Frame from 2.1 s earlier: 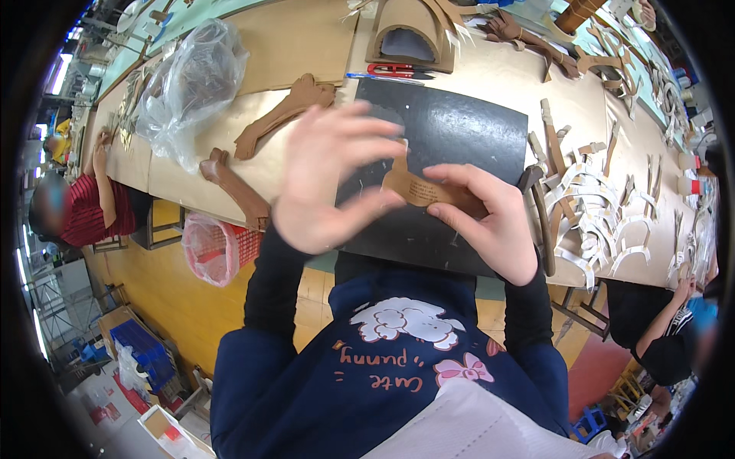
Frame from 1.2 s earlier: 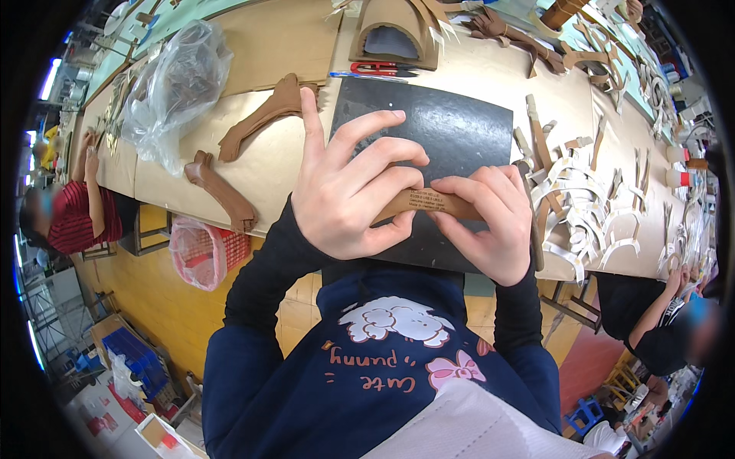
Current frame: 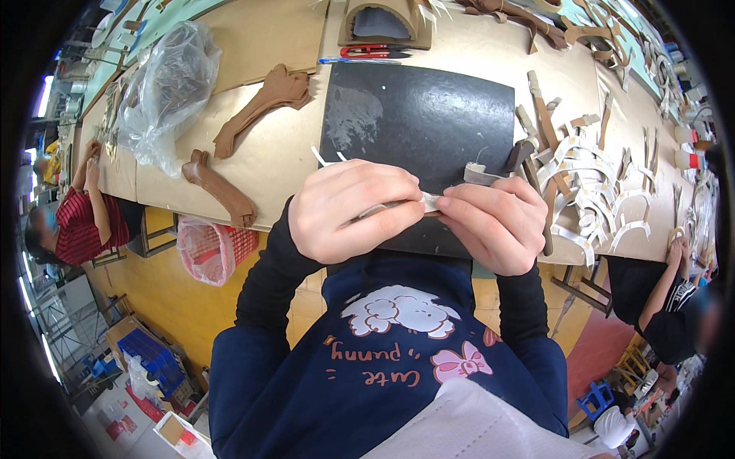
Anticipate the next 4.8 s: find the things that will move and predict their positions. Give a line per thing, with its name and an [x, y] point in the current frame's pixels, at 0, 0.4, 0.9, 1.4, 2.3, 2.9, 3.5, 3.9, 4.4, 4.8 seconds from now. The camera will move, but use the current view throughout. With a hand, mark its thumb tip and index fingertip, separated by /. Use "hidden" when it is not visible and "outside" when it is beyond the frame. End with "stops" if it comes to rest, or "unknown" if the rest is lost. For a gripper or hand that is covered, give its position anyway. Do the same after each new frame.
silver sandal strap with brown lining: [430, 203] [436, 219] [435, 198] [431, 196] [427, 223] [427, 223] [463, 185] [460, 187] [457, 225] [450, 238]
left hand: [402, 219]/[414, 202] [412, 216]/[421, 207] [415, 203]/[421, 191] [405, 200]/[412, 190] [398, 233]/[413, 248] [417, 223]/[431, 162] [448, 195]/[443, 189] [443, 195]/[439, 190] [435, 220]/[441, 214] [424, 232]/[436, 225]
right hand: [446, 210]/[447, 199] [447, 211]/[448, 209] [441, 207]/[449, 193] [444, 201]/[447, 191] [446, 227]/[445, 218] [441, 222]/[447, 219] [472, 184]/[471, 184] [470, 185]/[468, 186] [454, 227]/[470, 214] [458, 231]/[466, 234]

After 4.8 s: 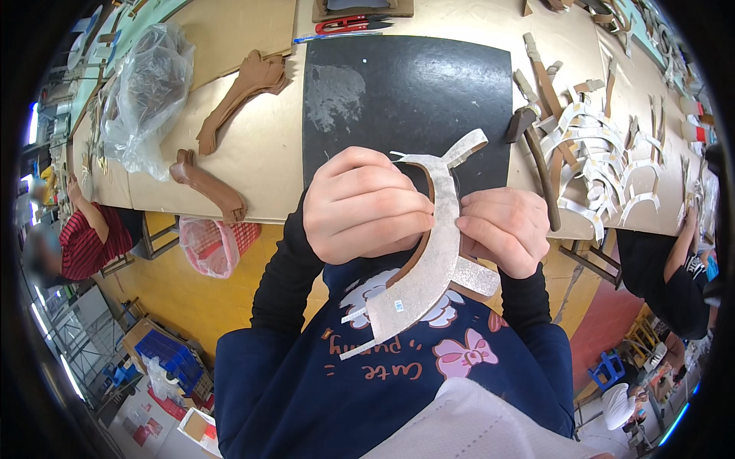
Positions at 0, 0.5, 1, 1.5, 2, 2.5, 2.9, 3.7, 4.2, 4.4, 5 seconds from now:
silver sandal strap with brown lining: [446, 224] [452, 190] [449, 177] [447, 183] [442, 185] [413, 149] [414, 141] [411, 139] [413, 141] [414, 142] [413, 148]
left hand: [416, 218]/[427, 212] [430, 201]/[428, 189] [429, 183]/[427, 178] [425, 190]/[421, 186] [420, 196]/[411, 182] [399, 165]/[406, 138] [404, 163]/[407, 143] [364, 129]/[380, 120] [368, 130]/[383, 128] [368, 130]/[380, 126] [365, 139]/[381, 130]
right hand: [455, 214]/[462, 219] [457, 203]/[467, 191] [462, 192]/[457, 181] [453, 195]/[452, 186] [451, 201]/[463, 192] [422, 186]/[424, 164] [439, 174]/[437, 155] [462, 162]/[456, 142] [464, 163]/[456, 149] [464, 165]/[456, 149] [463, 174]/[461, 160]

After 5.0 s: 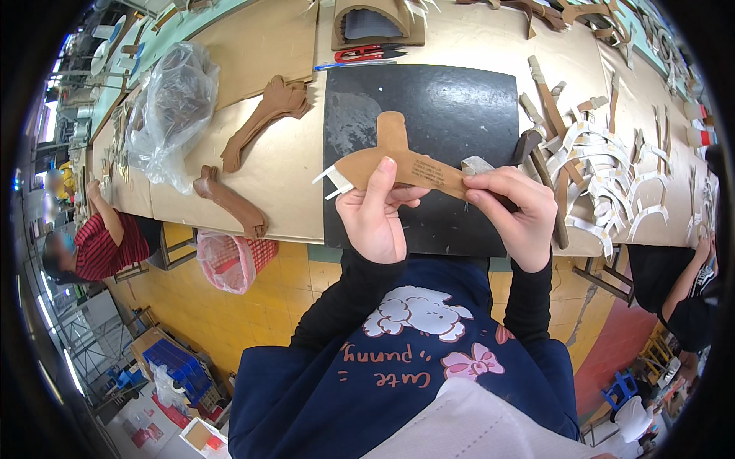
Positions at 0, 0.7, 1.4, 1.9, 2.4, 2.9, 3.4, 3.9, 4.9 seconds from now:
silver sandal strap with brown lining: [425, 171] [435, 204] [425, 201] [374, 181] [418, 192] [426, 192] [413, 196] [439, 215] [437, 204]
left hand: [381, 163]/[395, 155] [443, 212]/[434, 202] [426, 226]/[430, 214] [403, 200]/[421, 203] [494, 239]/[482, 224] [490, 237]/[479, 229] [460, 221]/[458, 228] [426, 213]/[422, 229] [412, 202]/[409, 214]
right hand: [471, 195]/[469, 182] [460, 202]/[460, 186] [454, 217]/[461, 184] [436, 224]/[425, 220] [503, 229]/[491, 229] [496, 228]/[489, 232] [491, 232]/[490, 238] [500, 230]/[504, 224] [515, 210]/[518, 202]

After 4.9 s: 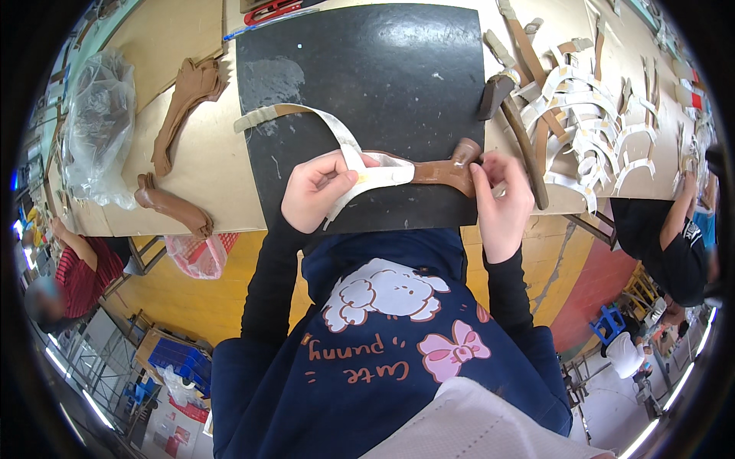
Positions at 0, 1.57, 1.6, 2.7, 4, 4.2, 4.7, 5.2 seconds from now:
silver sandal strap with brown lining: [388, 172] [380, 163] [381, 163] [369, 165] [372, 166] [372, 165] [370, 166] [379, 168]
left hand: [358, 175]/[356, 189] [376, 171]/[380, 144] [374, 170]/[378, 143] [343, 163]/[322, 158] [370, 199]/[397, 169] [370, 200]/[402, 173] [387, 205]/[412, 176] [385, 203]/[411, 173]
right hand: [484, 169]/[488, 160] [402, 201]/[392, 174] [401, 196]/[394, 174] [410, 180]/[414, 172] [428, 181]/[434, 172] [426, 183]/[432, 175] [424, 188]/[434, 170] [452, 194]/[454, 185]

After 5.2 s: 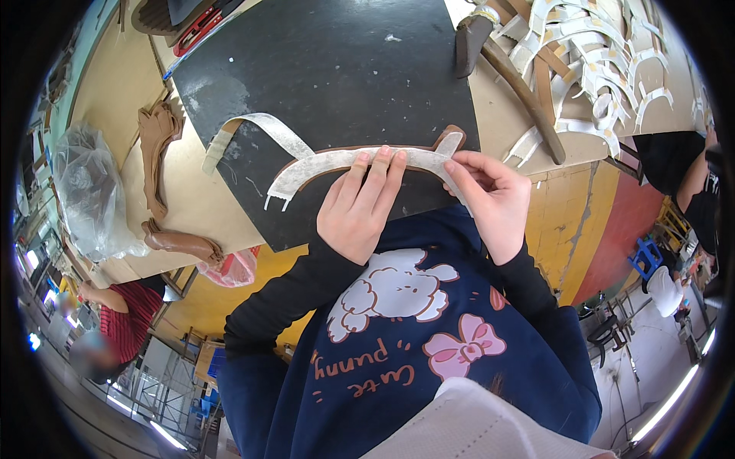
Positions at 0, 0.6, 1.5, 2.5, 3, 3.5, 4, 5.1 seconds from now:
silver sandal strap with brown lining: [362, 156] [377, 158] [365, 158] [366, 156] [367, 156] [363, 155] [361, 153] [366, 147]
hammer with wooden handle: [516, 80] [516, 80] [516, 80] [516, 80] [516, 80] [516, 80] [516, 80] [504, 65]
left hand: [379, 191]/[398, 154] [403, 158]/[394, 152] [398, 182]/[424, 153] [402, 176]/[427, 151] [402, 176]/[429, 153] [424, 169]/[428, 152] [427, 170]/[429, 152] [453, 179]/[431, 148]
right hand: [451, 167]/[451, 155] [447, 162]/[450, 164] [444, 164]/[449, 164] [440, 167]/[448, 142] [450, 170]/[455, 139] [456, 171]/[467, 145] [458, 177]/[478, 168] [503, 80]/[506, 53]

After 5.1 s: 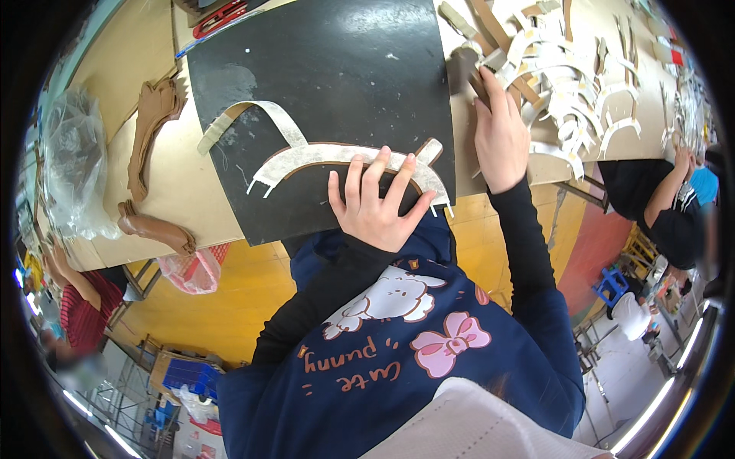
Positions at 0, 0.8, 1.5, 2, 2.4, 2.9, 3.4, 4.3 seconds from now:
hammer with wooden handle: [482, 92] [515, 232] [481, 214] [497, 157] [485, 147] [453, 194] [452, 173] [452, 212]
left hand: [427, 191]/[410, 160] [433, 199]/[382, 146] [431, 202]/[393, 157] [429, 202]/[399, 167] [416, 195]/[398, 168] [361, 184]/[373, 161] [348, 179]/[363, 159] [330, 165]/[350, 153]
right hand: [479, 105]/[486, 81] [484, 223]/[493, 190] [469, 206]/[462, 175] [483, 176]/[482, 152] [480, 174]/[483, 145] [455, 195]/[444, 155] [444, 186]/[433, 146] [450, 214]/[427, 172]

